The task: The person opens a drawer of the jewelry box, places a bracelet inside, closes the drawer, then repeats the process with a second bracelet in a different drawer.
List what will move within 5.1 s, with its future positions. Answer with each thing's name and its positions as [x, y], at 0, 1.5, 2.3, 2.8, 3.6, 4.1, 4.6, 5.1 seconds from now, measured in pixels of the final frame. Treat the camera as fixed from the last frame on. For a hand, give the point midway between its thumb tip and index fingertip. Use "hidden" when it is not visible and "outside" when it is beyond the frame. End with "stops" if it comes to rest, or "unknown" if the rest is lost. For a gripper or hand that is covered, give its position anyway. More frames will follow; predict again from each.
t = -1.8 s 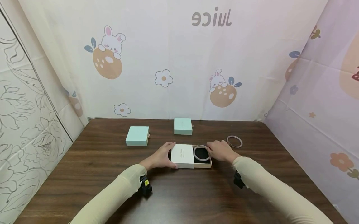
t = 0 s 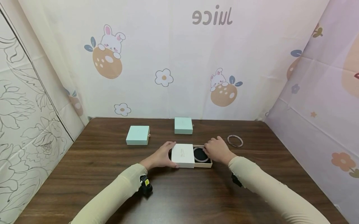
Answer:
right hand: [212, 151] [213, 157] [210, 157] [208, 157] [205, 158] [203, 157] [199, 155] [198, 154]

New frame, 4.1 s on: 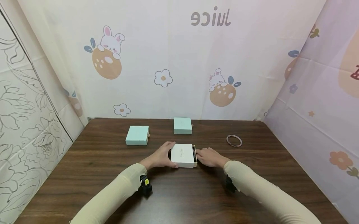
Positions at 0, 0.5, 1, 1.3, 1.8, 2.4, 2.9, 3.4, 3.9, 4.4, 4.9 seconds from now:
white drawer jewelry box: [182, 155] [182, 155] [182, 155] [182, 155] [183, 152] [189, 143] [198, 132] [205, 124] stops
left hand: [182, 154] [182, 154] [182, 154] [182, 154] [183, 151] [189, 142] [197, 132] [205, 126] stops
right hand: [202, 157] [198, 155] [197, 154] [196, 154] [197, 151] [202, 141] [209, 130] [215, 124] [218, 121] [219, 121] [219, 125]

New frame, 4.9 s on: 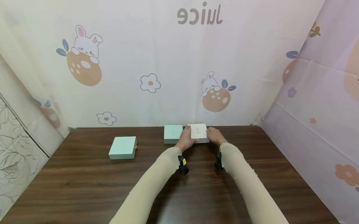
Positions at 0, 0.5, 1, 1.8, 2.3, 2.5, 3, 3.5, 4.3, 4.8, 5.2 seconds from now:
mint green drawer jewelry box: [123, 147] [123, 147] [123, 147] [123, 147] [123, 147] [123, 147] [123, 148] [124, 147] [123, 147] [127, 146] [132, 147]
left hand: [200, 132] [200, 134] [200, 135] [180, 132] [150, 136] [142, 141] [127, 146] [122, 147] [123, 147] [127, 146] [132, 147]
right hand: [213, 132] [213, 134] [213, 135] [199, 128] [178, 133] [168, 135] [149, 144] [141, 149] [136, 149] [140, 147] [146, 149]

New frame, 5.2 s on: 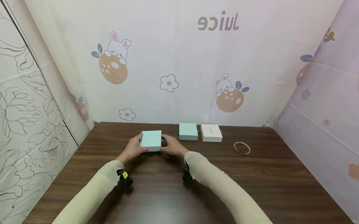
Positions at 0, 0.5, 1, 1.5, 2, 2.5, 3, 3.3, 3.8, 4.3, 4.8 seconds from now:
mint green drawer jewelry box: [151, 141] [161, 144] [173, 150] [185, 158] [187, 162] stops
left hand: [152, 141] [162, 144] [174, 150] [184, 158] unknown
right hand: [164, 143] [173, 147] [186, 153] [198, 162] [201, 166] [206, 163] [205, 162] [204, 162] [205, 163] [208, 164] [209, 164]

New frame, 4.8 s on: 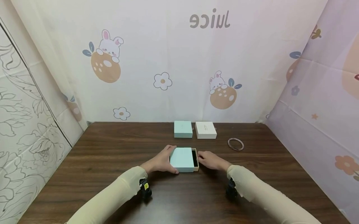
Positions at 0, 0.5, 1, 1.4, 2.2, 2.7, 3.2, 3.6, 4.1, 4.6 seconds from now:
right hand: [204, 160] [205, 160] [206, 160] [208, 160] [210, 160] [211, 161] [212, 161] [213, 161] [213, 161] [216, 160]

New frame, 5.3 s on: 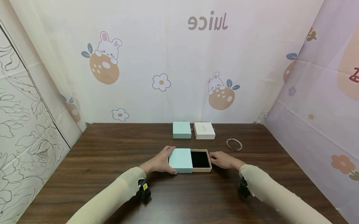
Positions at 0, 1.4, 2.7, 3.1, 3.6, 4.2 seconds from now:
pale purple bangle bracelet: [234, 145] [234, 145] [233, 145] [231, 146] [224, 148] [219, 149]
right hand: [215, 162] [246, 144] [248, 148] [245, 148] [238, 148] [232, 150]

